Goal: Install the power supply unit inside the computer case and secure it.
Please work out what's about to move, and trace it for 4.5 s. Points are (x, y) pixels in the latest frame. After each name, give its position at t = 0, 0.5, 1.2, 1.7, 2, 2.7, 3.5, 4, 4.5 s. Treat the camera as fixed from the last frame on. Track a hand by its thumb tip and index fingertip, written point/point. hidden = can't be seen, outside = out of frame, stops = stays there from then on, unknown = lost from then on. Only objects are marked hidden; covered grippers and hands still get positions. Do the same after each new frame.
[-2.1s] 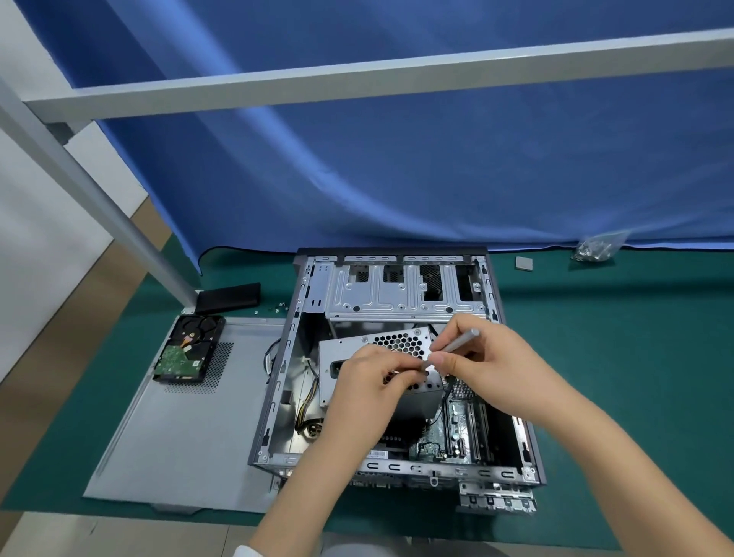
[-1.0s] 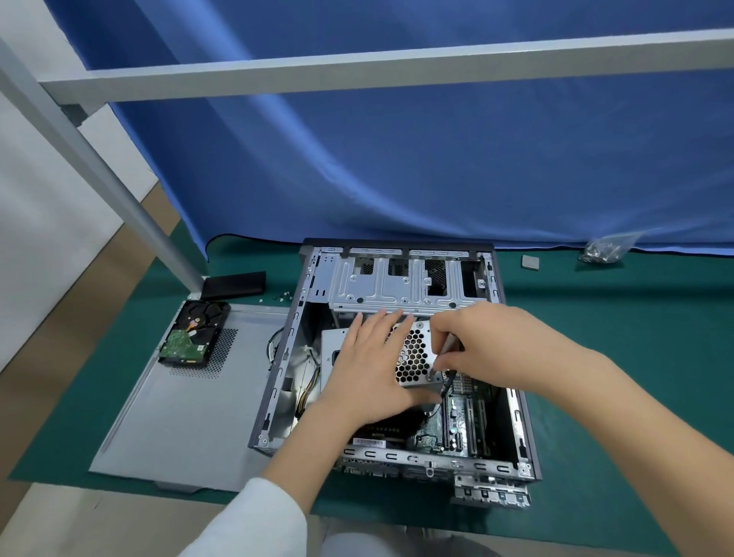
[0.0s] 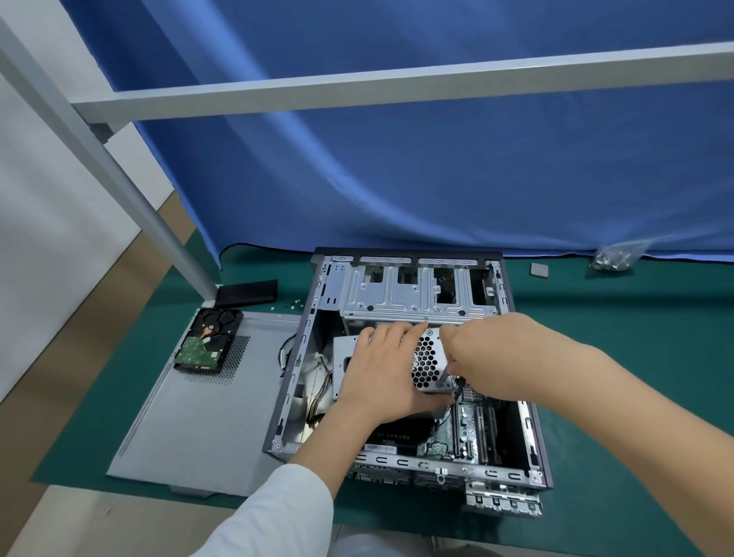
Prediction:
slim silver screwdriver: (445, 372) (446, 369) hidden hidden hidden hidden (421, 318) (402, 320) (413, 317)
left hand: (454, 396)/(422, 322) (454, 397)/(425, 323) (453, 396)/(425, 329) (452, 397)/(424, 329) (453, 397)/(425, 326) (454, 399)/(424, 324) (444, 404)/(426, 325) (444, 402)/(423, 323) (427, 405)/(404, 321)
right hand: (449, 355)/(449, 344) (443, 357)/(453, 352) (448, 352)/(434, 343) (429, 356)/(443, 354) (449, 355)/(460, 360) (445, 357)/(471, 358) (421, 312)/(419, 311) (403, 314)/(394, 307) (432, 327)/(422, 331)

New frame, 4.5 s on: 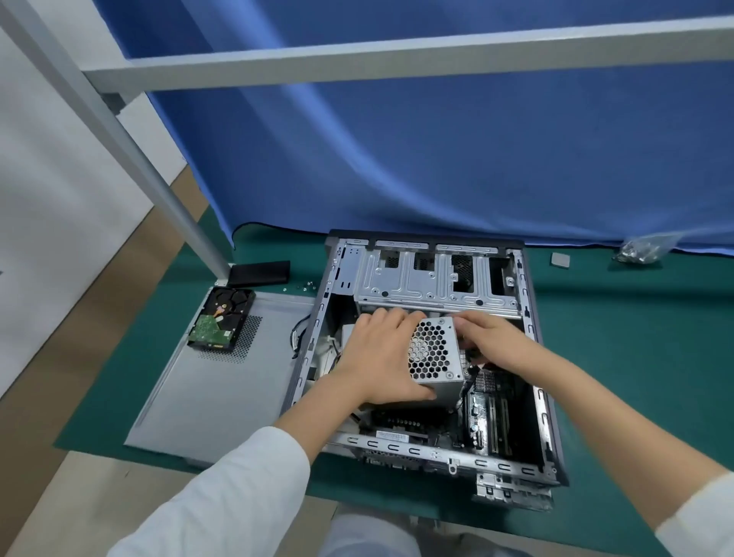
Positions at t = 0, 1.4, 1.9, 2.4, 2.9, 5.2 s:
gray metal power supply unit: (407, 358) (320, 247) (345, 311) (397, 347) (409, 341) (428, 359)
left hand: (442, 395)/(421, 309) (242, 191)/(264, 228) (301, 262)/(290, 271) (319, 300)/(320, 295) (376, 295)/(386, 273) (380, 360)/(387, 364)
right hand: (450, 317)/(438, 320) (352, 160)/(360, 195) (358, 310)/(325, 199) (418, 374)/(349, 301) (380, 367)/(394, 282) (403, 363)/(405, 290)

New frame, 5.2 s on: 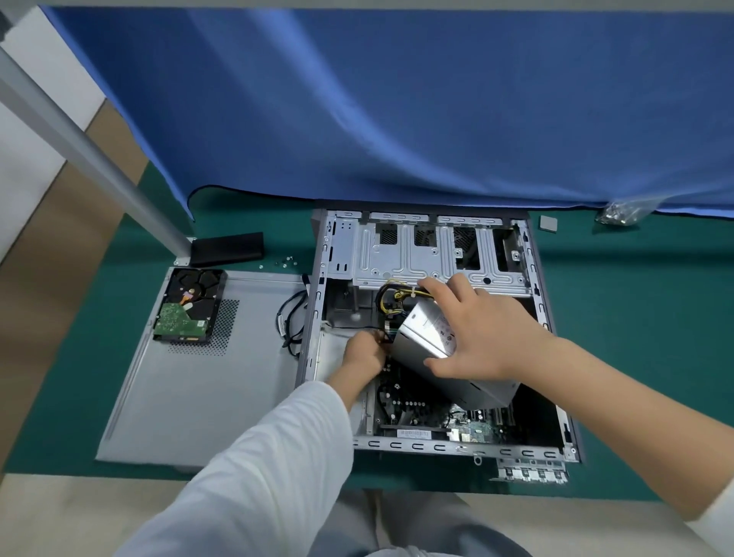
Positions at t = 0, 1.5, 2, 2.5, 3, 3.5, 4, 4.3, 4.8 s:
gray metal power supply unit: (453, 356) (504, 336) (496, 360) (422, 358) (494, 368) (503, 365) (413, 347) (389, 362) (372, 366)
thin black case cable: hidden (374, 326) (354, 333) (332, 341) (338, 337) (388, 304) (376, 275) (382, 277) (395, 282)
left hand: (382, 344)/(388, 346) (399, 347)/(402, 351) (387, 313)/(389, 322) (309, 314)/(328, 303) (388, 358)/(399, 352) (380, 305)/(376, 308) (365, 275)/(352, 274) (365, 267)/(344, 260) (367, 267)/(345, 260)
right hand: (425, 362)/(421, 278) (480, 347)/(455, 258) (472, 367)/(454, 276) (409, 346)/(423, 262) (480, 352)/(493, 258) (490, 348)/(497, 252) (416, 327)/(450, 267) (391, 340)/(424, 289) (358, 341)/(403, 311)

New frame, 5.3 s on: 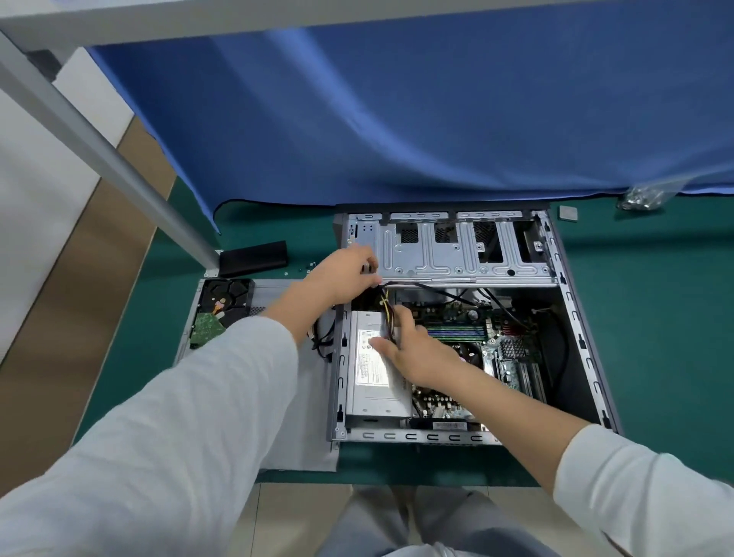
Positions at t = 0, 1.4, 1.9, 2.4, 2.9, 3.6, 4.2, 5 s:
gray metal power supply unit: (380, 363) (381, 360) (381, 356) (380, 353) (374, 352) (375, 378) (376, 382) (381, 379)
thin black case cable: (420, 286) (413, 295) (413, 294) (387, 299) (387, 299) (387, 299) (387, 299) hidden
left hand: (383, 276)/(375, 267) (403, 413)/(437, 313) (416, 399)/(419, 309) (378, 337)/(351, 326) (348, 316)/(349, 321) (340, 314)/(350, 329) stops
right hand: (372, 334)/(392, 303) (433, 316)/(446, 316) (430, 326)/(449, 318) (385, 339)/(411, 335) (378, 336)/(406, 314) (371, 332)/(385, 343) (373, 339)/(380, 349) (422, 302)/(442, 319)

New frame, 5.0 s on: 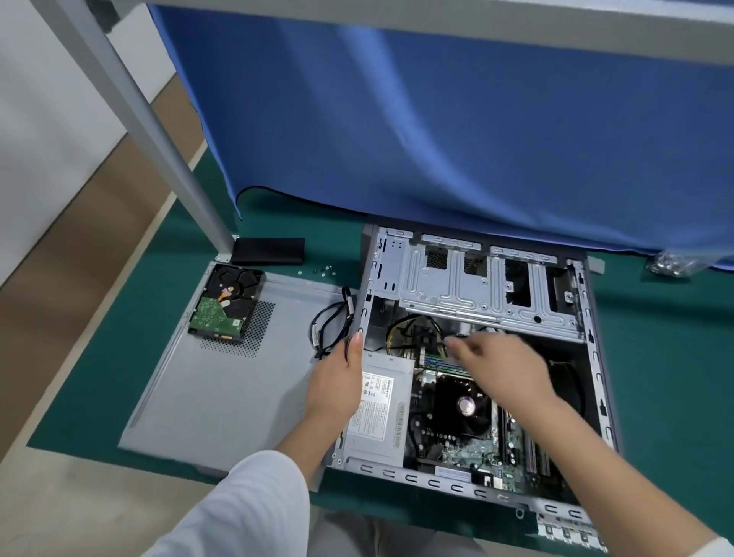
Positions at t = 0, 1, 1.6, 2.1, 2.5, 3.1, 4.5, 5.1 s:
slim silver screwdriver: (437, 311) (425, 240) (403, 233) (403, 231) (403, 231) (403, 231) (403, 231) (413, 368)
small silver screw: hidden hidden hidden hidden hidden hidden (322, 254) (390, 380)
left hand: (357, 331)/(363, 345) (338, 320)/(347, 334) (299, 268)/(304, 263) (302, 272)/(302, 260) (301, 273)/(300, 272) (327, 273)/(329, 274) (320, 258)/(319, 250) (384, 393)/(392, 392)
right hand: (444, 335)/(460, 356) (419, 253)/(404, 253) (397, 254)/(391, 258) (397, 253)/(391, 256) (397, 252)/(391, 256) (397, 253)/(391, 256) (400, 254)/(392, 256) (401, 389)/(387, 372)

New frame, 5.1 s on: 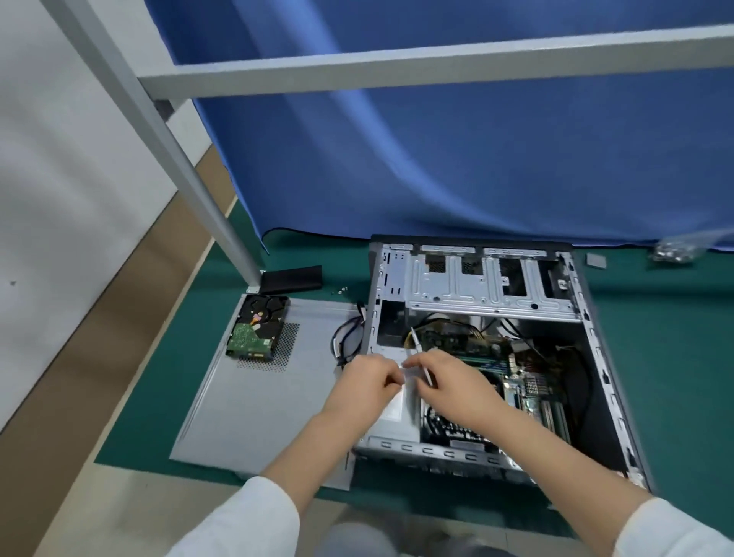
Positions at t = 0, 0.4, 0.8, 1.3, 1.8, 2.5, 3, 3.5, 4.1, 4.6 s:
slim silver screwdriver: (421, 356) (420, 381) (407, 360) (357, 353) (354, 361) (307, 391) (365, 436) (378, 501) (364, 511) (363, 507)
small silver screw: (401, 368) (400, 389) hidden hidden hidden (301, 369) (353, 415) hidden hidden hidden
left hand: (397, 379)/(405, 379) (395, 394)/(401, 389) (377, 366)/(371, 353) (336, 353)/(337, 338) (334, 374)/(352, 359) (295, 376)/(303, 366) (351, 418)/(354, 413) (365, 450)/(365, 445) (364, 458)/(372, 463) (366, 455)/(370, 461)
right hand: (411, 374)/(399, 362) (411, 396)/(395, 385) (401, 367)/(390, 339) (338, 362)/(335, 357) (338, 375)/(331, 378) (309, 399)/(289, 368) (371, 443)/(346, 407) (370, 493)/(360, 500) (346, 512)/(363, 516) (344, 504)/(363, 511)

